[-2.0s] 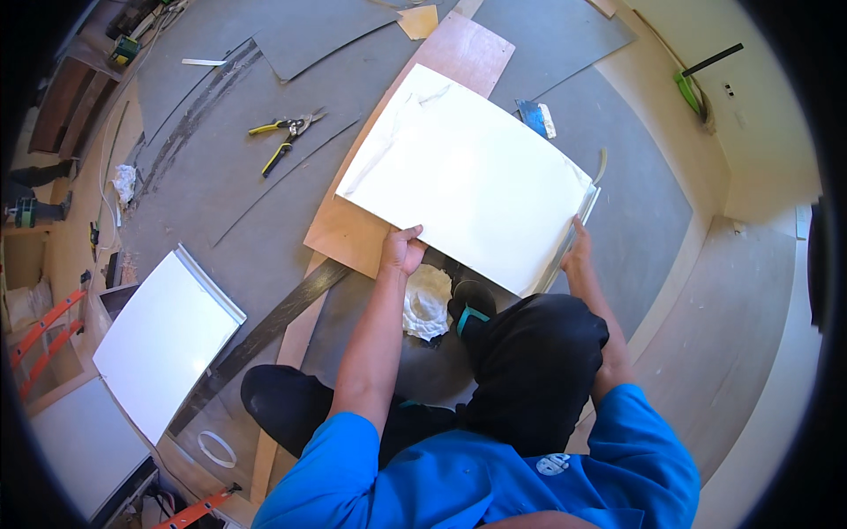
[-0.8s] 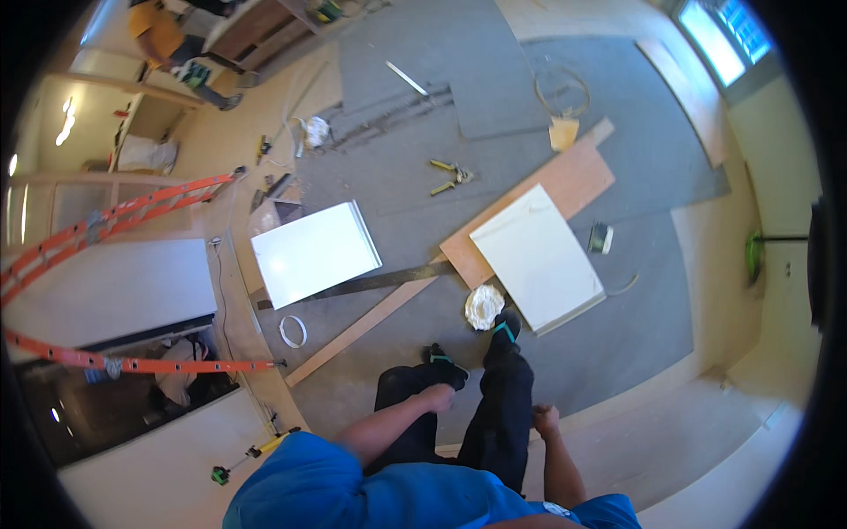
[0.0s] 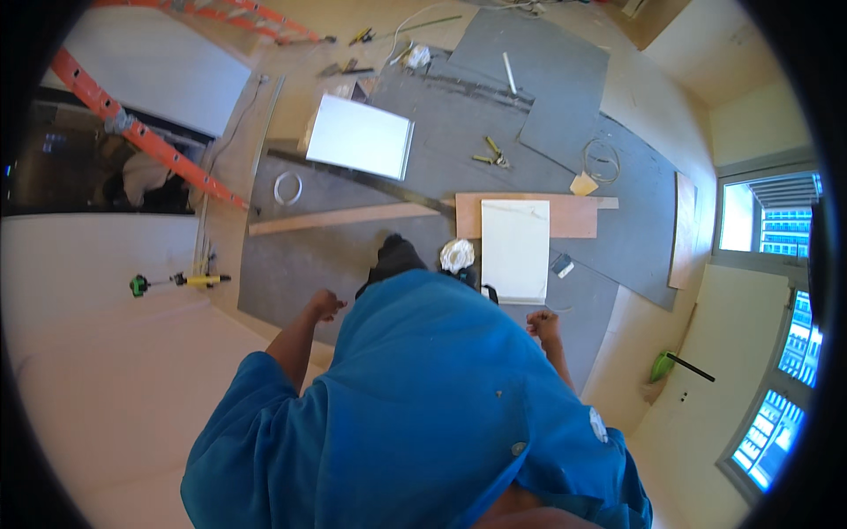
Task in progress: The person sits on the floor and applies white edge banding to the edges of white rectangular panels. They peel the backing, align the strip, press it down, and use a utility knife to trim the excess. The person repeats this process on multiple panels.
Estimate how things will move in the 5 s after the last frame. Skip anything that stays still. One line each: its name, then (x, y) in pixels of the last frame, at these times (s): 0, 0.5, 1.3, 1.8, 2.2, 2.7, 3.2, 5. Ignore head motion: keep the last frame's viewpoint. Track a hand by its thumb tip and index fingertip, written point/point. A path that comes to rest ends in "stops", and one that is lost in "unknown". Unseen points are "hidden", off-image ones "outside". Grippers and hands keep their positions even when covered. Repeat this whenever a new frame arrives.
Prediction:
left hand: (345, 301)/(335, 312) (333, 247)/(323, 259) (321, 243)/(321, 242) (328, 177)/(331, 176) (366, 75)/(356, 83) (333, 55)/(331, 58) (416, 21)/(403, 26) outside
right hand: (530, 317)/(529, 318) (521, 289)/(523, 282) (481, 279)/(480, 280) (470, 246)/(472, 240) (529, 117)/(529, 122) (456, 187)/(456, 190) (488, 147)/(484, 151) (600, 52)/(600, 53)

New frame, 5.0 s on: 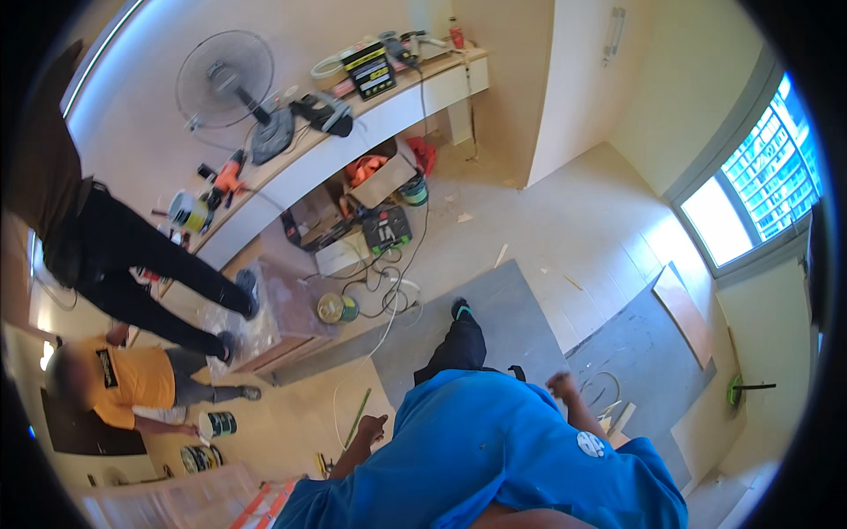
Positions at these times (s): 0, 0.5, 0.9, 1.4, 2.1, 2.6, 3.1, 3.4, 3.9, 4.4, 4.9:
left hand: (384, 411)/(380, 424) (399, 251)/(396, 258) (396, 244)/(386, 255) (392, 275)/(393, 283) (407, 246)/(411, 251) (377, 154)/(378, 165) (385, 179)/(386, 193) (435, 249)/(443, 261) (440, 254)/(454, 263) (271, 192)/(256, 196) (306, 40)/(304, 41)
right hand: (543, 379)/(544, 380) (575, 316)/(565, 324) (541, 294)/(541, 297) (527, 185)/(527, 190) (480, 135)/(483, 139) (472, 128)/(471, 131) (496, 130)/(494, 133) (530, 154)/(528, 157) (495, 149)/(492, 150) (434, 93)/(434, 100) unknown

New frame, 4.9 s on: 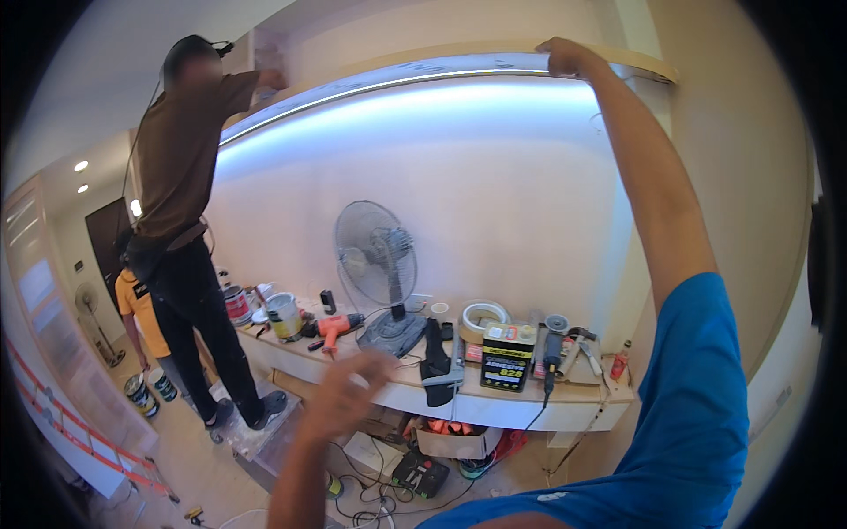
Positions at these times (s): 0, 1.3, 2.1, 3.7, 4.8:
left hand: (378, 381)/(379, 375) outside (375, 490)/(382, 502) outside unknown
right hand: (556, 70)/(533, 48) (531, 68)/(507, 42) (445, 87)/(441, 85) (306, 352)/(297, 348) unknown

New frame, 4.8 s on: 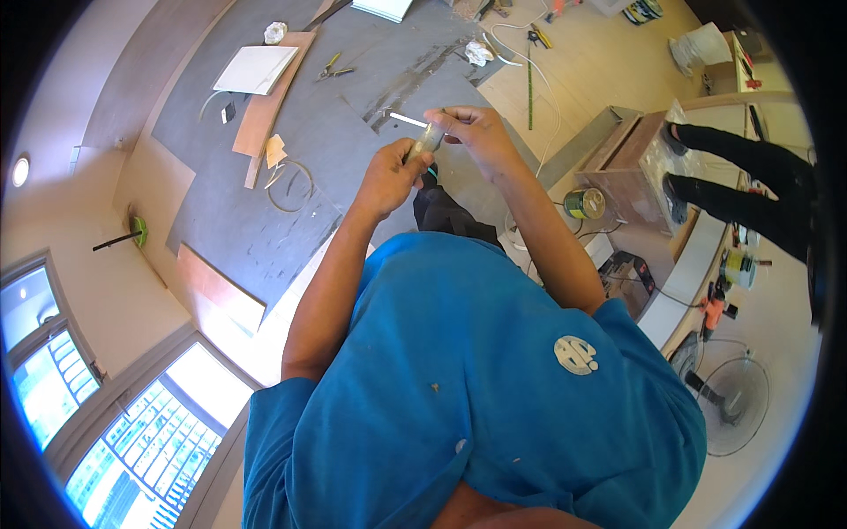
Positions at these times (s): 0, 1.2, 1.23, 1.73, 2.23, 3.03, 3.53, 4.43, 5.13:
silver utility knife: (425, 144) (273, 197) (273, 199) (239, 76) (248, 61) (246, 5) outside outside (302, 69)
left hand: (432, 154)/(425, 166) (280, 197)/(279, 208) (279, 199)/(279, 211) (244, 78)/(242, 85) (254, 65)/(248, 70) outside/(257, 0) outside outside (296, 65)/(303, 65)
right hand: (433, 120)/(430, 118) (473, 104)/(479, 112) (473, 100)/(477, 109) (392, 42)/(395, 47) outside/(430, 1) outside outside outside (229, 68)/(224, 75)

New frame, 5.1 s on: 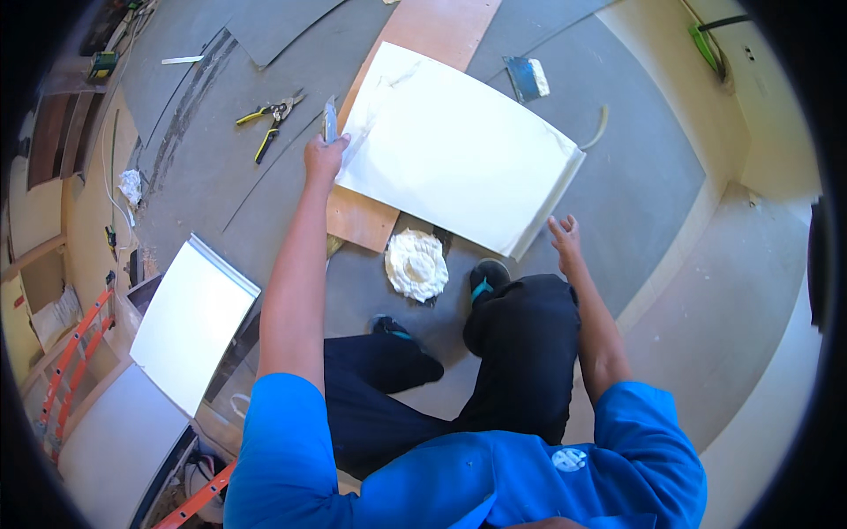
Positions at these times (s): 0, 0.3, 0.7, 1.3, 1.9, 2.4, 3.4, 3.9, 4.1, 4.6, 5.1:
white panel with metal edge profile: (458, 148) (456, 136) (477, 119) (428, 55) (397, 73) (377, 118) (348, 163) (342, 166) (341, 168) (340, 172) (336, 165)
silver utility knife: (330, 123) (341, 113) (338, 123) (405, 156) (386, 219) (367, 211) (362, 184) stops
left hand: (348, 139)/(337, 142) (359, 125)/(353, 127) (355, 128)/(354, 125) (414, 144)/(412, 136) (399, 209)/(401, 210) (375, 210)/(368, 214) (373, 190)/(363, 191) stops
right hand: (549, 216)/(567, 216) (548, 192)/(547, 193) (601, 116)/(615, 111) outside (417, 5)/outside (392, 80)/(345, 21) (263, 177)/(219, 106) (297, 182)/(253, 117) (302, 185)/(257, 121) (305, 186)/(263, 125) (306, 182)/(267, 126)

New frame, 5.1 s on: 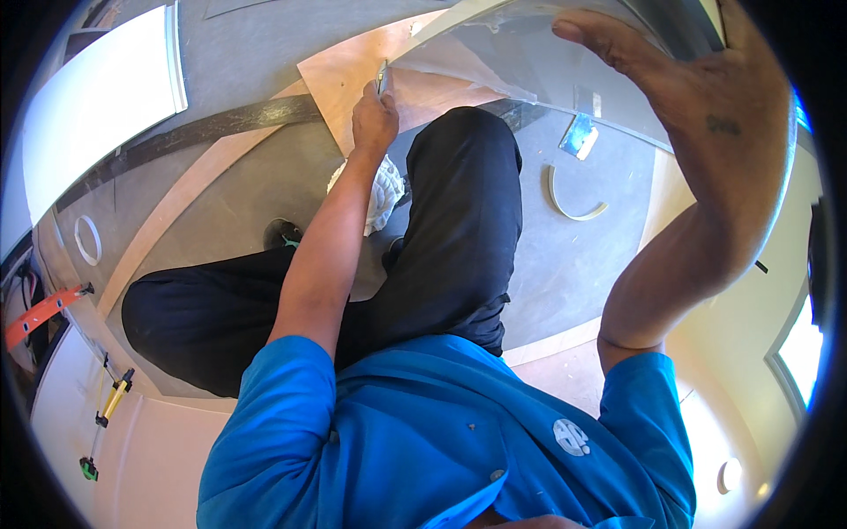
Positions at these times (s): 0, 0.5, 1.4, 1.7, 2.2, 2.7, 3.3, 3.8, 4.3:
white panel with metal edge profile: (549, 56) (543, 53) (571, 93) (564, 90) (592, 94) (570, 100) (566, 103) (579, 101) (551, 78)
silver utility knife: (383, 78) (383, 77) (382, 81) (385, 75) (382, 75) (380, 72) (384, 70) (377, 77) (375, 53)
left hand: (387, 94)/(376, 89) (388, 94)/(378, 90) (390, 96)/(375, 90) (389, 91)/(376, 88) (381, 85)/(370, 80) (386, 86)/(372, 84) (390, 83)/(376, 81) (380, 93)/(368, 90) (381, 76)/(365, 73)
right hand: (564, 40)/outside (564, 42)/outside (571, 25)/outside (568, 27)/outside (582, 33)/(661, 12) (575, 25)/(658, 2) (578, 28)/outside (586, 31)/(666, 8) (603, 15)/outside

